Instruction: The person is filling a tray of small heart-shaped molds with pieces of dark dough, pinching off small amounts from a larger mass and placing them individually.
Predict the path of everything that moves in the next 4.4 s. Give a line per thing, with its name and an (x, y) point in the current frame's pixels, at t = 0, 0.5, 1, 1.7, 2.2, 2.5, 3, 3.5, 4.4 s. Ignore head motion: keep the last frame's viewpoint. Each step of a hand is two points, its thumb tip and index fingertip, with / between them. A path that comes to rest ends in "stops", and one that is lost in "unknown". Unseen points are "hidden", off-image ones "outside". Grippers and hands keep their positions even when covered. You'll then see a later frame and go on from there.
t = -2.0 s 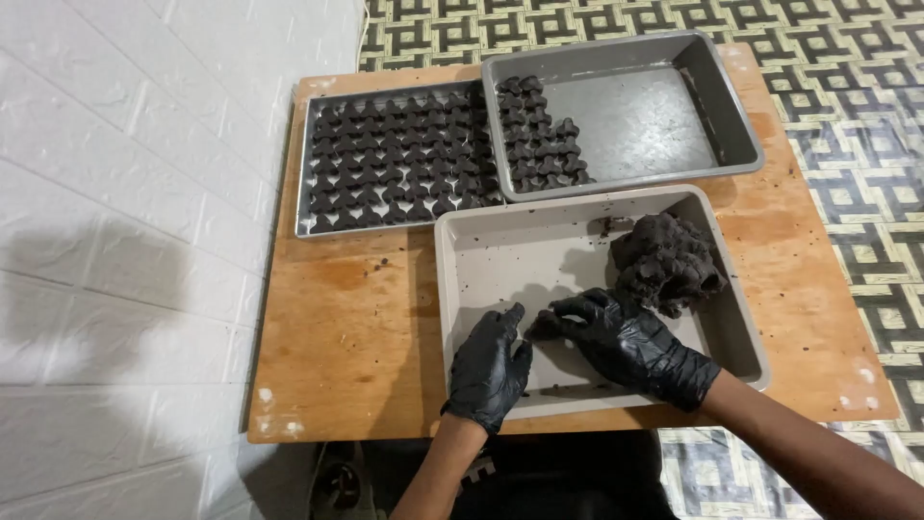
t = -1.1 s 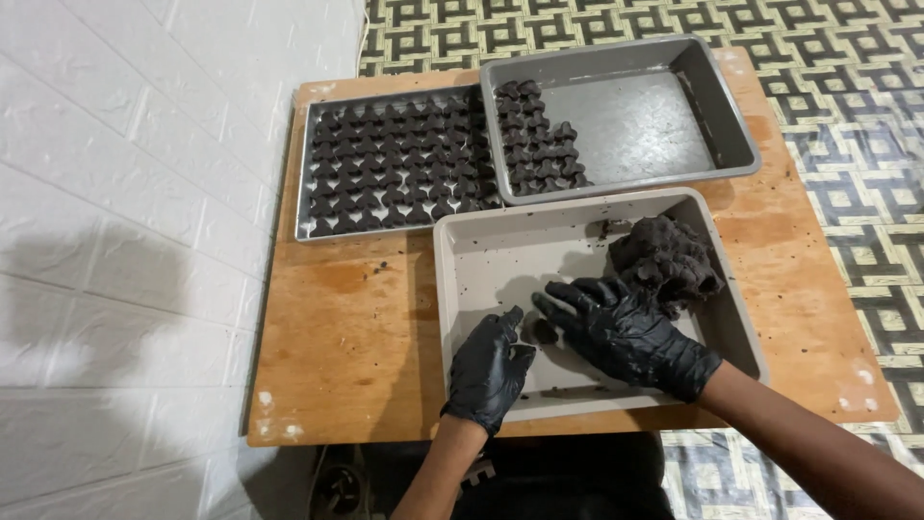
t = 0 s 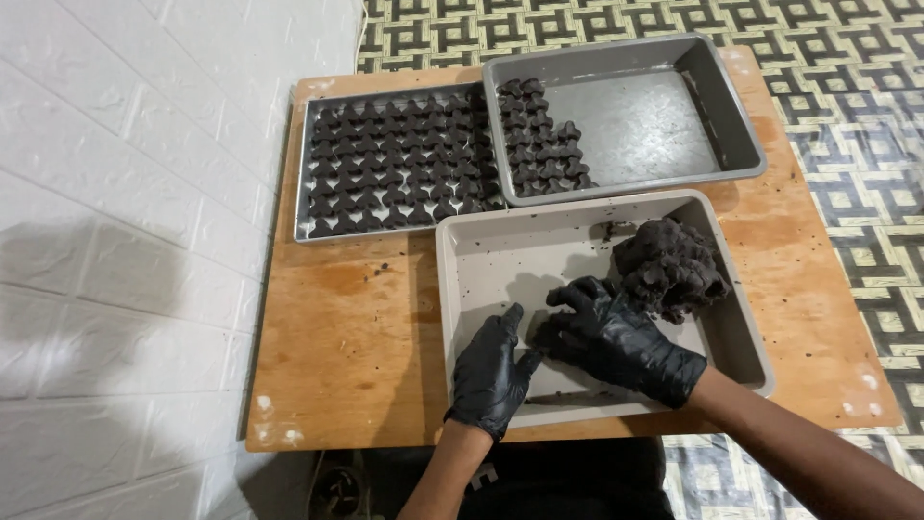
small metal cookie cutter: (525, 352) (527, 353) (532, 345) (535, 342) (534, 339) (536, 338) (538, 337) (521, 311) (511, 310)
left hand: (537, 354)/(517, 309) (536, 353)/(533, 342) (535, 347)/(529, 334) (532, 347)/(526, 330) (520, 345)/(533, 330) (523, 347)/(534, 323) (541, 356)/(532, 323) (514, 319)/(507, 307) (503, 319)/(497, 306)
right hand: (547, 344)/(537, 331) (563, 336)/(554, 330) (564, 352)/(535, 329) (535, 345)/(532, 315) (561, 332)/(576, 327) (565, 329)/(580, 323) (565, 322)/(563, 324) (550, 345)/(544, 310) (555, 337)/(538, 335)

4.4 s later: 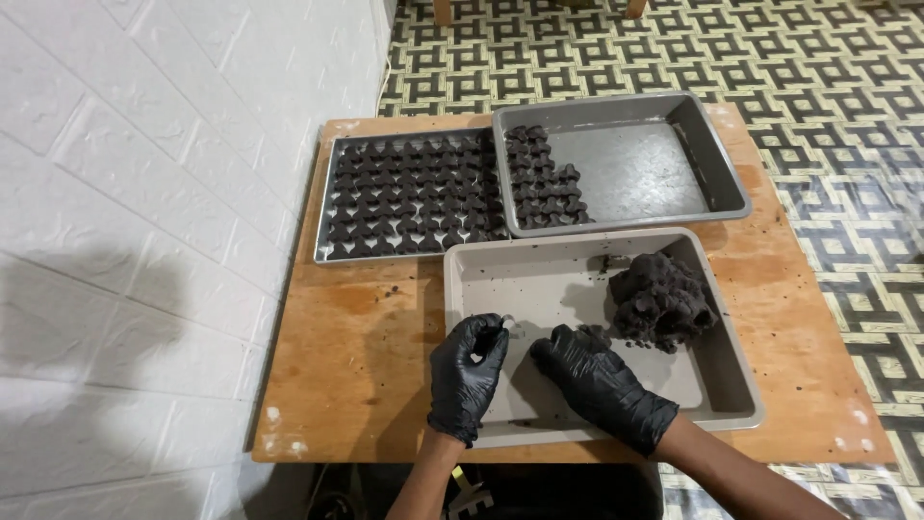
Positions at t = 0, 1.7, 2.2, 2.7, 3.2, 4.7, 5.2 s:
small metal cookie cutter: (511, 326) hidden (520, 325) (519, 325) (517, 326) (536, 356) (537, 353)
small dark dough piece: (540, 352) (566, 158) stops
small dark dough piece: hidden (594, 344) (588, 337) (570, 328) (555, 340) (562, 347) (550, 342)
right hand: (552, 356)/(536, 355) (591, 151)/(560, 131) (585, 325)/(575, 317) (588, 350)/(560, 336) (566, 364)/(540, 351) (560, 343)/(550, 326) (543, 342)/(542, 327)

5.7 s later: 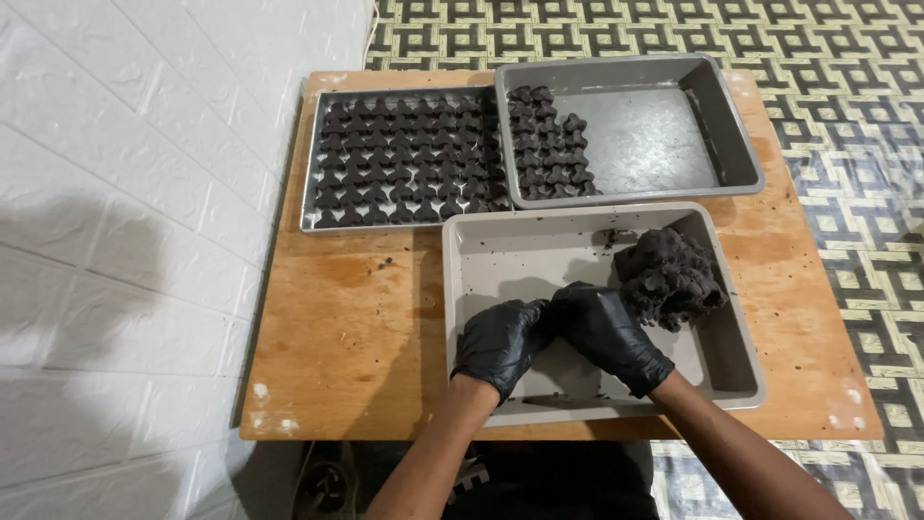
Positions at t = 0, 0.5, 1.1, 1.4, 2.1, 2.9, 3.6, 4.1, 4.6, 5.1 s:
small dark dough piece: (552, 315) (546, 324) (546, 315) (548, 318) (550, 317) (535, 326) stops
left hand: (546, 337)/(544, 317) (540, 340)/(534, 305) (540, 332)/(536, 300) (550, 336)/(547, 318) (544, 342)/(548, 320) (539, 330)/(529, 318) (541, 328)/(535, 318) (537, 348)/(534, 323) (534, 357)/(534, 330) (533, 349)/(524, 301)
right hand: (542, 322)/(543, 309) (557, 311)/(557, 298) (543, 325)/(546, 307) (550, 325)/(544, 318) (550, 334)/(546, 312) (542, 332)/(540, 332) (550, 328)/(539, 327) (568, 345)/(560, 319) (542, 349)/(551, 322) (558, 358)/(545, 331)

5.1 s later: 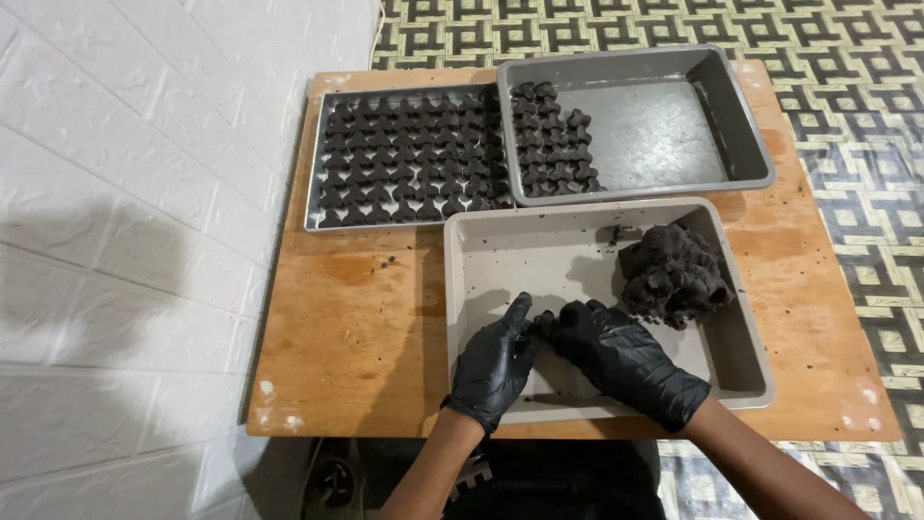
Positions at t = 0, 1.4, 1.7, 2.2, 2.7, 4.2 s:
left hand: (533, 346)/(524, 297) (565, 382)/(529, 304) (569, 387)/(529, 307) (565, 392)/(533, 314) (565, 391)/(537, 311) (565, 374)/(537, 310)
right hand: (558, 355)/(545, 327) (548, 325)/(534, 295) (540, 321)/(534, 316) (542, 309)/(540, 316) (579, 331)/(543, 312) (554, 315)/(544, 306)

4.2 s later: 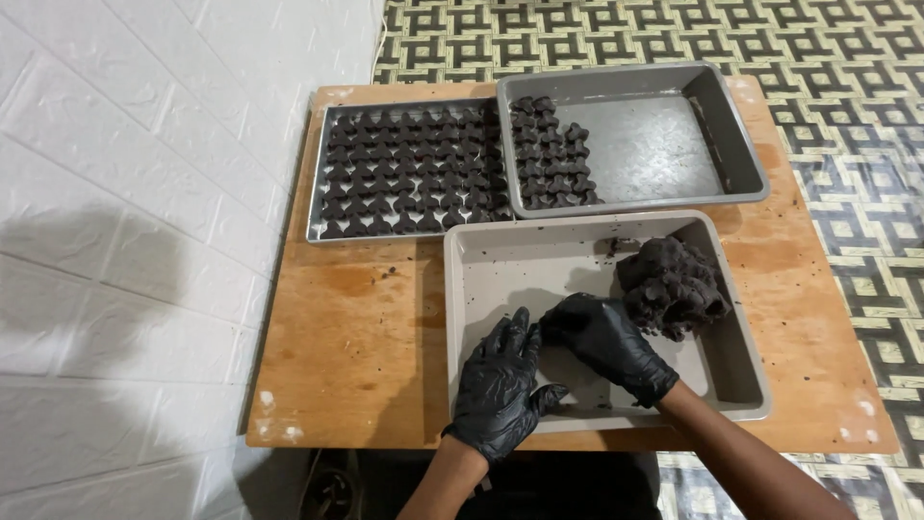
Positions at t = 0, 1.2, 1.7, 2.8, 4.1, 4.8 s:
left hand: (566, 386)/(538, 322) (561, 393)/(532, 333) (558, 391)/(529, 334) (557, 392)/(531, 339) (561, 391)/(529, 335) (543, 340)/(538, 321)
right hand: (555, 327)/(545, 318) (580, 325)/(569, 321) (554, 335)/(539, 334) (576, 355)/(538, 329) (574, 342)/(533, 313) (544, 349)/(545, 325)

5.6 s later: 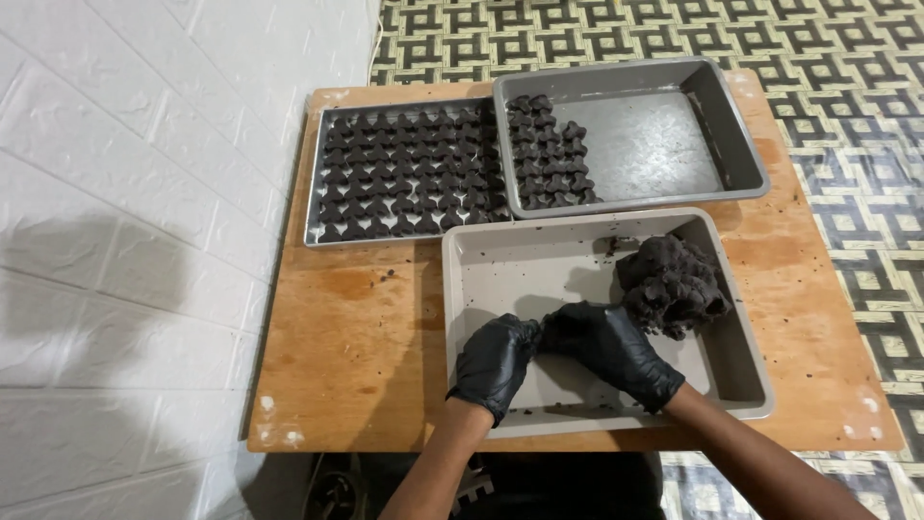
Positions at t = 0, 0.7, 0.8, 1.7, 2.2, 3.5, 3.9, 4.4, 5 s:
left hand: (537, 345)/(532, 334) (546, 341)/(539, 336) (542, 343)/(537, 340) (543, 361)/(529, 323) (532, 364)/(520, 327) (535, 348)/(523, 314) (512, 341)/(510, 297) (534, 348)/(514, 295) (542, 357)/(510, 295)
right hand: (541, 340)/(544, 314) (546, 337)/(549, 323) (548, 336)/(548, 323) (548, 349)/(545, 329) (562, 378)/(535, 333) (566, 360)/(550, 322) (541, 367)/(526, 315) (558, 367)/(536, 315) (553, 379)/(536, 343)

